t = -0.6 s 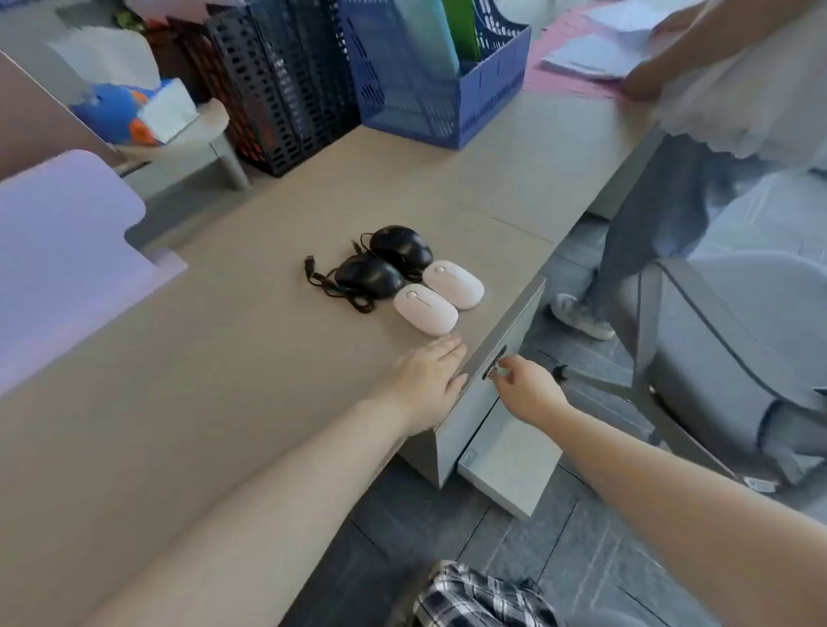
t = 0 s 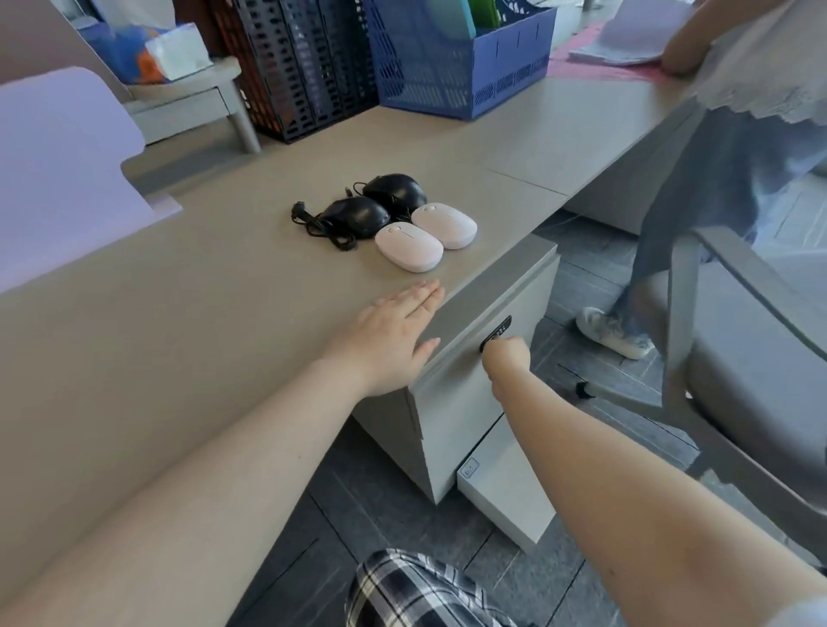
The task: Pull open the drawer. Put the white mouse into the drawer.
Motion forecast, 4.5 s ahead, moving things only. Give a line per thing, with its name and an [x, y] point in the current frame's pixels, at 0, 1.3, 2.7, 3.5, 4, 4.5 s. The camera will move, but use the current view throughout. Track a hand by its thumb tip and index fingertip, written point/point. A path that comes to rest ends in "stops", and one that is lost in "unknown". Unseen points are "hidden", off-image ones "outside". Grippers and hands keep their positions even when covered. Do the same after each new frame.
beige cabinet drawer: [483, 352] [571, 428] [580, 430] stops
white wireless mouse: [408, 247] [408, 247] [413, 246] [535, 399] [513, 386] [507, 385]
white wireless mouse: [445, 225] [445, 225] [450, 228] [557, 352] [521, 356] [531, 361]
left hand: [437, 332]/[441, 277] [441, 345]/[434, 296] [444, 257]/[377, 216] [560, 412]/[497, 348] [526, 405]/[476, 348] [531, 332]/[516, 331]
right hand: [487, 356]/[489, 360] [681, 437]/[676, 448] [438, 236]/[464, 208] [553, 370]/[567, 327] [516, 371]/[527, 351] [554, 316]/[554, 328]

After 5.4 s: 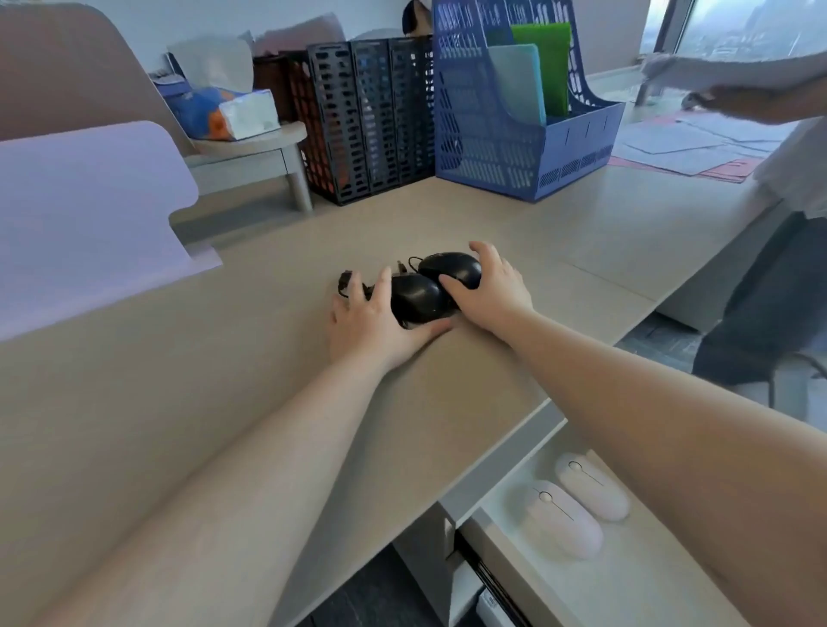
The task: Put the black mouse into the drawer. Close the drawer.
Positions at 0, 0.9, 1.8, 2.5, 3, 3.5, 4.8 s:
beige cabinet drawer: [620, 562] [620, 562] [620, 562] [620, 562] [620, 562] [611, 555] [539, 455]
black wired mouse: [412, 297] [581, 419] outside outside outside outside hidden
black wired mouse: [452, 270] [611, 366] [755, 606] [727, 611] outside outside hidden
left hand: [453, 318]/[386, 268] [609, 441]/[547, 389] outside/[670, 582] outside/[639, 583] [677, 536]/[647, 482] [585, 445]/[554, 373] [532, 360]/[493, 321]
right hand: [442, 274]/[470, 243] [584, 374]/[594, 369] [699, 590]/[714, 583] [680, 618]/[666, 538] outside/[824, 568] outside [595, 436]/[574, 421]

